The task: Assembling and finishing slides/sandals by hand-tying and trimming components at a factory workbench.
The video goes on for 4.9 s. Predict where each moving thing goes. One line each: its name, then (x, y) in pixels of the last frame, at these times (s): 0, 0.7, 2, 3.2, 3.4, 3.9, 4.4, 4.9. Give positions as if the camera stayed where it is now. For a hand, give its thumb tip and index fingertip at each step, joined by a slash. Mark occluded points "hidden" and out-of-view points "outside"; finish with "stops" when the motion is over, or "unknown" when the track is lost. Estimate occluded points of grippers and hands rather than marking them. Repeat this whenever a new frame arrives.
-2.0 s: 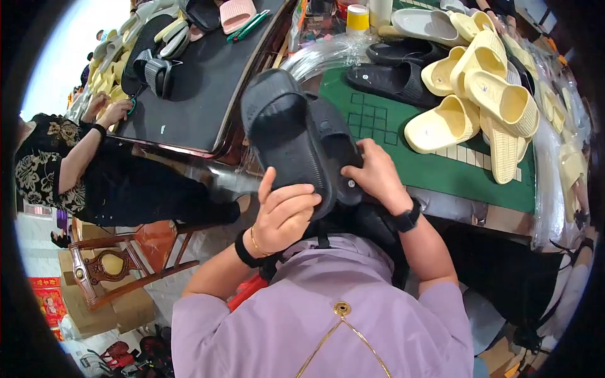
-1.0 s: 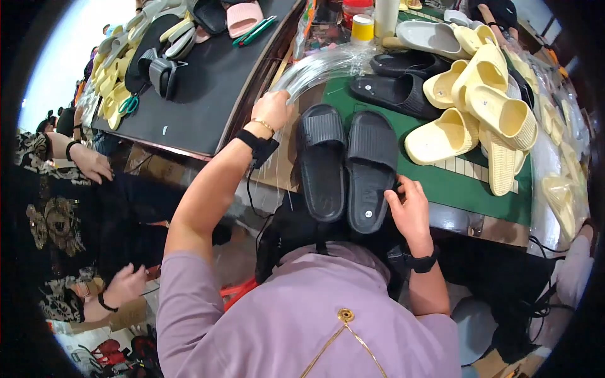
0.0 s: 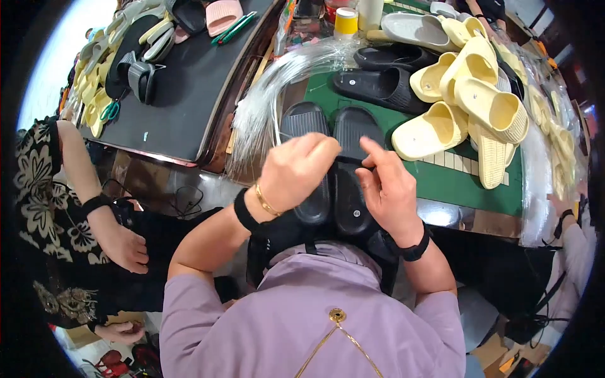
black ribbed slide sandal: (306, 132) (292, 151) (314, 168) stops
thin clear plastic tie: hidden (389, 108) (344, 228) (321, 173) (311, 168) (329, 198) (355, 177) (349, 162)
left hand: (329, 153)/(333, 147) (275, 138)/(273, 124) (312, 206)/(311, 218) (301, 148)/(297, 163) (278, 123)/(272, 118) (270, 138)/(267, 131) (327, 194)/(321, 189) (321, 175)/(315, 174)
right hand: (364, 170)/(368, 142) (427, 170)/(424, 167) (333, 256)/(336, 253) (355, 178)/(355, 169) (352, 184)/(351, 172) (386, 153)/(384, 147) (389, 158)/(388, 153) (382, 118)/(390, 116)

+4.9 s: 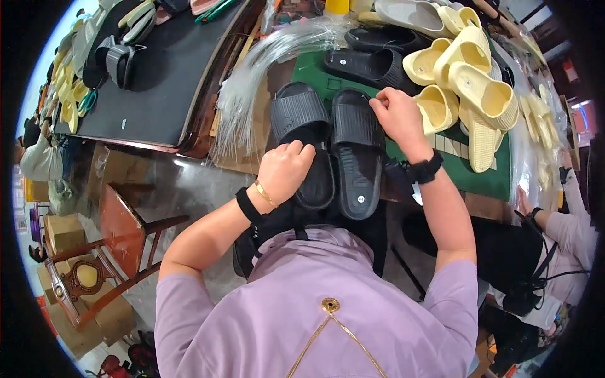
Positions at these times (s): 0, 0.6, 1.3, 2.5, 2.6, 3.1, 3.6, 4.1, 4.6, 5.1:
thin clear plastic tie: (340, 144) (330, 131) (333, 113) (335, 98) stops
left hand: (311, 157)/(305, 157) (283, 120)/(281, 118) (300, 79)/(298, 75) (327, 99)/(325, 94) unknown
right hand: (374, 99)/(382, 98) (374, 95)/(378, 96) (365, 89)/(365, 87) (342, 98)/(340, 97) (342, 98)/(340, 97) (342, 99)/(342, 98) (343, 98)/(342, 98) (343, 100)/(342, 99) stops

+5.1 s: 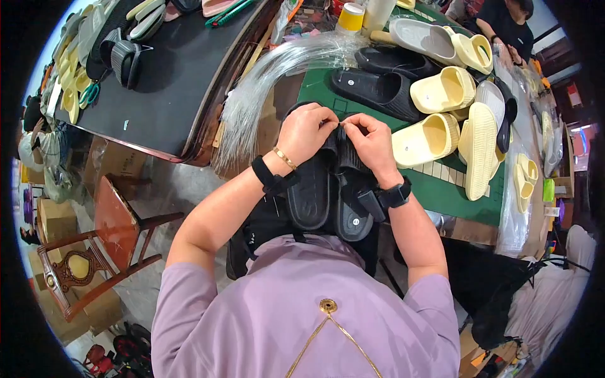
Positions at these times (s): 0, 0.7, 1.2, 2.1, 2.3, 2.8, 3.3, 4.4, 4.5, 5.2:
black ribbed slide sandal: (310, 175) (310, 175) (310, 175) (310, 175) (310, 175) (310, 175) (302, 162) (467, 56) (472, 60) (463, 69)
black ribbed slide sandal with size sticker: (354, 183) (354, 183) (354, 183) (354, 183) (354, 183) (354, 183) (356, 161) (490, 91) (490, 95) (476, 110)
black ribbed slide sandal: (112, 47) (112, 47) (112, 47) (112, 47) (112, 47) (112, 47) (114, 46) outside outside (420, 149)
black ribbed slide sandal with size sticker: (126, 62) (126, 62) (126, 62) (126, 62) (126, 62) (126, 62) (125, 62) (236, 66) (250, 71) (322, 176)
thin clear plastic tie: (340, 124) (339, 127) (330, 124) (337, 125) (339, 125) (336, 116) (332, 106) hidden hidden hidden
right hand: (348, 125)/(346, 123) (345, 127)/(345, 126) (335, 126)/(336, 125) (321, 125)/(325, 123) (339, 128)/(341, 125) (363, 147)/(365, 146) (305, 176)/(329, 178) (470, 80)/(465, 95) (473, 78)/(467, 91) (451, 127)/(443, 142)

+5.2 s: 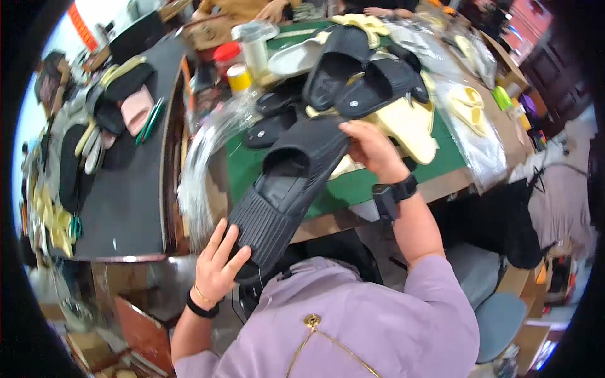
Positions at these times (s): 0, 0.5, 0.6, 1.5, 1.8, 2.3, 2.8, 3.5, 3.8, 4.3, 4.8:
black ribbed slide sandal: (301, 165) (307, 115) (296, 117) (281, 172) (291, 179) (289, 176) (286, 187) (261, 157) (262, 162) (299, 178) (303, 176)
black ribbed slide sandal with size sticker: (265, 222) (245, 218) (246, 218) (294, 235) (294, 235) (294, 235) (294, 235) (294, 235) (318, 213) (327, 230) (327, 230)
thin clear plastic tie: hidden hidden hidden hidden hidden (344, 244) (327, 225) (296, 189) (364, 189) hidden hidden
left hand: (240, 261)/(248, 249) (222, 268)/(222, 251) (227, 264)/(228, 241) (272, 197)/(278, 168) (292, 211)/(282, 197) (285, 211)/(281, 202) (298, 209)/(281, 206) (283, 175)/(261, 180) (288, 189)/(274, 186) (332, 202)/(322, 189) (339, 191)/(328, 186)
right hand: (343, 123)/(345, 138) (392, 106)/(387, 114) (382, 117)/(376, 121) (346, 189)/(352, 173) (334, 195)/(343, 168) (326, 215)/(326, 209) (341, 198)/(338, 199) (286, 217)/(283, 223) (388, 164)/(389, 185) (330, 196)/(340, 214) (434, 221)/(438, 232)

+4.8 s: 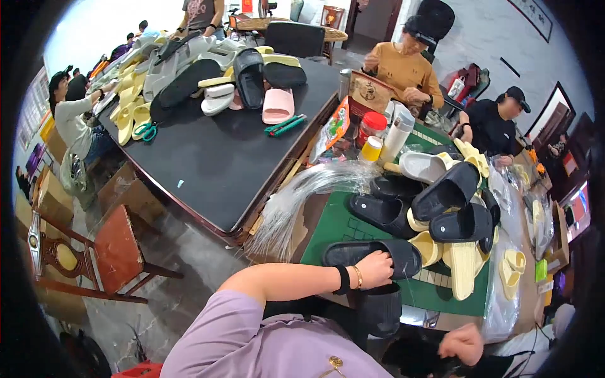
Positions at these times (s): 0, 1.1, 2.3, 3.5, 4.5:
black ribbed slide sandal: (372, 257) (371, 253) (324, 255) stops
black ribbed slide sandal with size sticker: (378, 304) (371, 302) (346, 289) (336, 275) (344, 286)
left hand: (389, 284)/(383, 275) (386, 274)/(386, 269) (333, 279)/(340, 262) (302, 210)/(300, 212) (296, 209)/(293, 207)
right hand: (447, 340)/(443, 349) (395, 312)/(402, 300) (363, 255)/(370, 243) (352, 251)/(341, 242) (357, 261)/(346, 253)

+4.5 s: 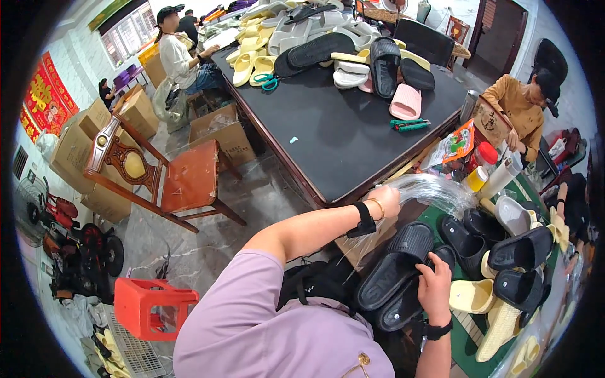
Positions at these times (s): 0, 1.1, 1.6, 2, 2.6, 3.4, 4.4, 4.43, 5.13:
black ribbed slide sandal with size sticker: (408, 296) (454, 283) stops
thin clear plastic tie: hidden (400, 209) (380, 220) (373, 232) (399, 264) (406, 276) (414, 303) (415, 303) (438, 265)
bundle of clear plastic ties: (406, 189) (426, 191) (422, 191) (424, 191) (424, 192) (427, 186) (428, 190) stops
left hand: (392, 206)/(389, 203) (406, 194)/(403, 196) (405, 192)/(403, 193) (406, 190)/(403, 190) (394, 205)/(403, 191) (405, 200)/(414, 189) (372, 200)/(389, 206) (374, 200)/(392, 204) (411, 261)/(418, 248)
right hand: (425, 278)/(420, 267) (403, 207)/(399, 212) (383, 222)/(379, 226) (370, 240)/(365, 243) (398, 273)/(394, 274) (403, 292)/(399, 292) (411, 313)/(410, 313) (413, 312)/(412, 311) (423, 296)/(420, 295)

